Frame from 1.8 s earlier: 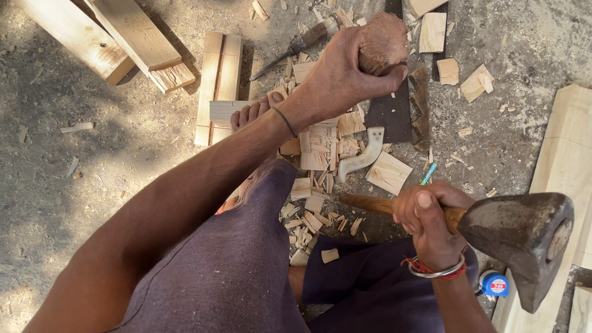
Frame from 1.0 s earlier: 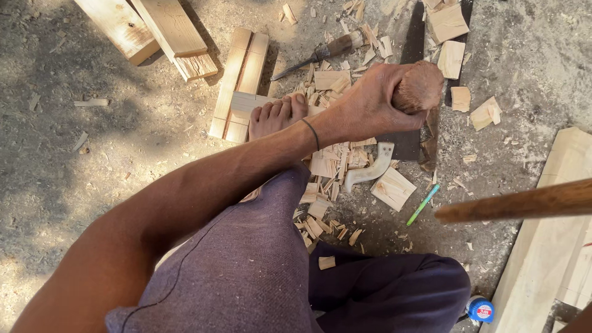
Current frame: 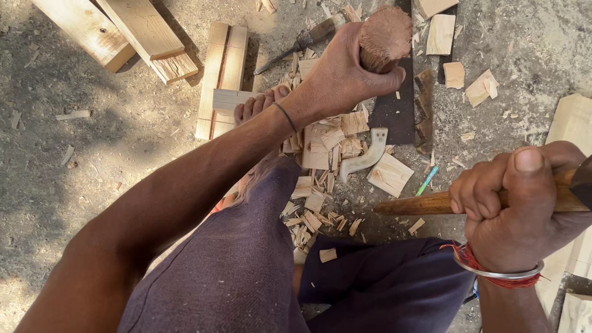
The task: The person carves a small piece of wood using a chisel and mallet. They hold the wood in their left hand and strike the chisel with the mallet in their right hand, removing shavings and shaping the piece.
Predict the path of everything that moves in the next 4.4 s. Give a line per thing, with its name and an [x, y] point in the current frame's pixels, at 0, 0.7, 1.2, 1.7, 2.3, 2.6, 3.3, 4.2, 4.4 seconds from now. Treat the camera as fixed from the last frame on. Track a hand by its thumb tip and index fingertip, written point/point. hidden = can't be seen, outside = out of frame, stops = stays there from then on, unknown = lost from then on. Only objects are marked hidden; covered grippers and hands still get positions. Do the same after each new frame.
wide chisel with wooden handle: [381, 48] [410, 54] [395, 56] [386, 74] [356, 97] [373, 43] [376, 100] [342, 101] [354, 86]
iron adze hammer with wooden handle: [527, 196] [516, 192] [546, 186] [551, 170] [415, 124] [499, 147] [456, 164] [427, 146] [502, 153]
left hand: [401, 77]/[388, 46] [416, 89]/[415, 63] [408, 85]/[401, 72] [398, 103]/[397, 83] [380, 107]/[384, 88] [401, 78]/[387, 57] [395, 131]/[400, 106] [369, 117]/[366, 101] [382, 116]/[366, 107]
right hand: [527, 152]/[521, 170] [494, 157]/[487, 176] [591, 154]/[540, 191] [567, 90]/[548, 159] [387, 138]/[403, 134] [469, 137]/[456, 184] [435, 151]/[430, 170] [398, 128]/[402, 126] [461, 142]/[442, 180]

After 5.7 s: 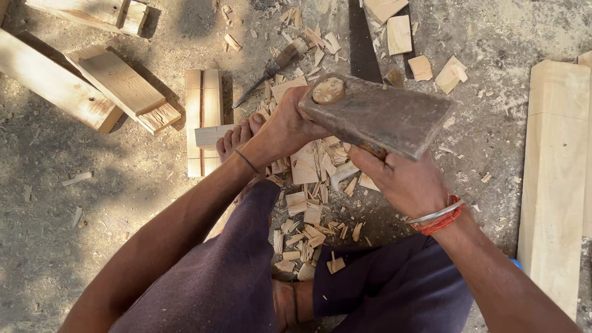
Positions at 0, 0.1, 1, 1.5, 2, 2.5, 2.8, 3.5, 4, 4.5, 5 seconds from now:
wide chisel with wooden handle: [303, 109] [318, 107] [317, 110] [333, 105] [317, 114] [320, 110] [322, 107] [327, 102] [313, 105] [318, 103] [274, 60]
iron adze hammer with wooden handle: [372, 141] [386, 136] [379, 141] [428, 146] [390, 142] [376, 143] [369, 133] [439, 141] [378, 133] [377, 138] [437, 194]
left hand: [343, 130]/[346, 106] [348, 127]/[345, 110] [343, 134]/[340, 111] [355, 130]/[353, 111] [339, 134]/[334, 120] [309, 130]/[315, 110] [319, 134]/[323, 110] [349, 126]/[344, 110] [340, 123]/[339, 99] [345, 126]/[345, 110] [314, 58]/[297, 60]
right hand: [354, 154]/[356, 136] [365, 146]/[370, 143] [362, 149]/[373, 167] [378, 136]/[382, 164] [365, 148]/[360, 150] [347, 155]/[352, 126] [343, 159]/[344, 149] [379, 140]/[377, 155] [351, 136]/[360, 123] [348, 139]/[358, 150] [388, 174]/[392, 176]

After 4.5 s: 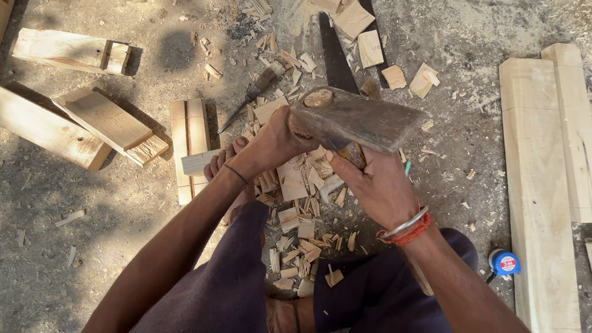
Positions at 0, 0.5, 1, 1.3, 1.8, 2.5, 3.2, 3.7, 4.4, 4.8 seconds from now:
wide chisel with wooden handle: [298, 125] [248, 92] [258, 102] [236, 71] [241, 126] [310, 111] [402, 144] [371, 118] [313, 106] [343, 100]
iron adze hammer with wooden handle: [353, 153] [418, 200] [427, 226] [428, 166] [415, 203] [362, 177] stops
small wooden workpiece with tenon: [199, 162] [199, 162] [199, 162] [199, 162] [199, 162] [199, 162] [242, 144] [251, 146] [245, 152] [248, 152]
left hand: [325, 144]/[324, 128] [284, 87]/[269, 90] [294, 99]/[278, 94] [260, 72]/[255, 60] [278, 135]/[283, 118] [330, 129]/[361, 86] [281, 147]/[281, 131] [275, 154]/[274, 121] [264, 146]/[264, 135] [275, 155]/[264, 136]
right hand: [328, 156]/[340, 166] [371, 186]/[375, 187] [371, 198]/[377, 200] [404, 152]/[399, 173] [415, 160]/[413, 173] [335, 115]/[339, 92] [424, 116]/[416, 110] [398, 90]/[382, 84] [334, 72]/[313, 85] [375, 74]/[343, 88]

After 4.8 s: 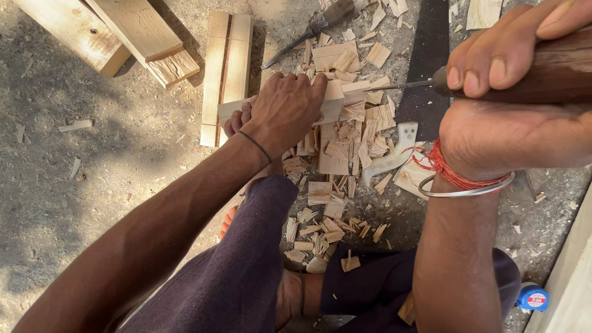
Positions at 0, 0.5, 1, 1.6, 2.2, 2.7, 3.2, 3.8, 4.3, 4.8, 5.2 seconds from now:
wide chisel with wooden handle: [481, 79] [435, 76] [422, 82] [547, 72] [502, 74] [466, 76] [379, 59] [412, 75] [377, 75] [364, 79] [380, 47]
iron adze hammer with wooden handle: [409, 307] [409, 307] [409, 307] [409, 307] [409, 307] [409, 307] [468, 207] [473, 209] [467, 107] [454, 104] [549, 127]
small wooden workpiece with tenon: [291, 104] [292, 106] [295, 102] [295, 104] [293, 102] [301, 111] [236, 108] stops
left hand: [319, 114]/[312, 87] [320, 116]/[312, 88] [312, 103]/[308, 94] [310, 108]/[305, 95] [304, 98]/[303, 91] [360, 130]/[367, 60] [384, 98]/[390, 69] [397, 107]/[404, 74] [377, 101]/[377, 78] [369, 100]/[366, 82] [384, 98]/[387, 78]
right hand: [585, 53]/[481, 57] [510, 44]/[447, 49] [471, 61]/[427, 62] outside/[541, 90] outside/[531, 42] [448, 55]/[489, 39] [497, 158]/[525, 158] [502, 163]/[477, 167] [445, 124]/[459, 118] [431, 117]/[456, 123] [495, 109]/[495, 134]

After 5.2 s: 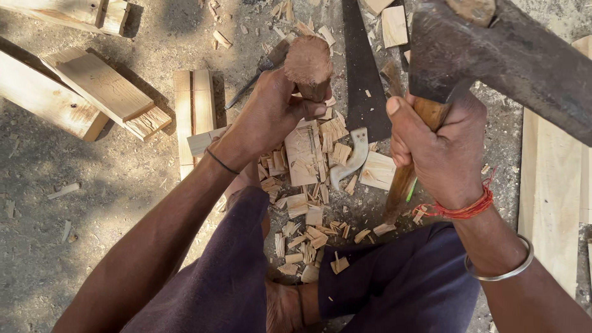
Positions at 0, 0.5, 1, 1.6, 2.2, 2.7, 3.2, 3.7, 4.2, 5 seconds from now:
wide chisel with wooden handle: [310, 74] [326, 101] [325, 99] [321, 104] [329, 101] [326, 99] [292, 74] [253, 48] [372, 71] [348, 86]
iron adze hammer with wooden handle: [433, 106] [394, 122] [398, 124] [392, 125] [420, 131] [412, 133] [369, 192] [327, 259] [341, 257] [341, 257]
small wooden workpiece with tenon: [204, 142] [204, 142] [204, 142] [204, 142] [204, 142] [204, 142] [204, 142] [204, 142] [280, 126] [267, 137]
left hand: [324, 112]/[322, 96] [327, 124]/[321, 105] [323, 121]/[323, 95] [325, 121]/[328, 82] [326, 124]/[331, 90] [322, 126]/[327, 93] [306, 112]/[304, 98] [275, 53]/[240, 20] [321, 136]/[311, 83] [274, 143]/[279, 111]
right hand: [395, 102]/[401, 119] [371, 122]/[389, 141] [368, 127]/[382, 140] [367, 130]/[381, 144] [390, 140]/[406, 166] [382, 140]/[398, 170] [350, 199]/[363, 214] [309, 237]/[328, 250] [354, 55]/[357, 41] [333, 96]/[334, 62]

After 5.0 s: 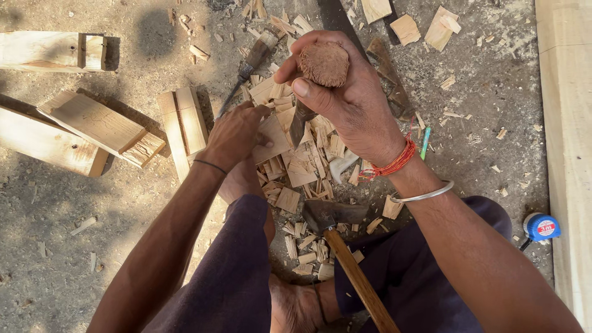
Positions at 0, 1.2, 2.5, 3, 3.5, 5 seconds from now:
wide chisel with wooden handle: [316, 79] [321, 65] [318, 58] [318, 53] [319, 54] [320, 59]
iron adze hammer with wooden handle: [342, 254] [352, 249] [356, 227] [488, 105] [411, 104] [389, 128]
left hand: [270, 144]/[270, 111] [346, 89]/[335, 46] [341, 77]/[330, 47] [340, 73]/[334, 48] [340, 75]/[331, 46] [344, 80]/[335, 60]
right hand: [302, 92]/[298, 56] [325, 224]/[342, 248] [343, 188]/[350, 214] [556, 16]/[532, 45] [395, 59]/[419, 22] [413, 82]/[417, 118]

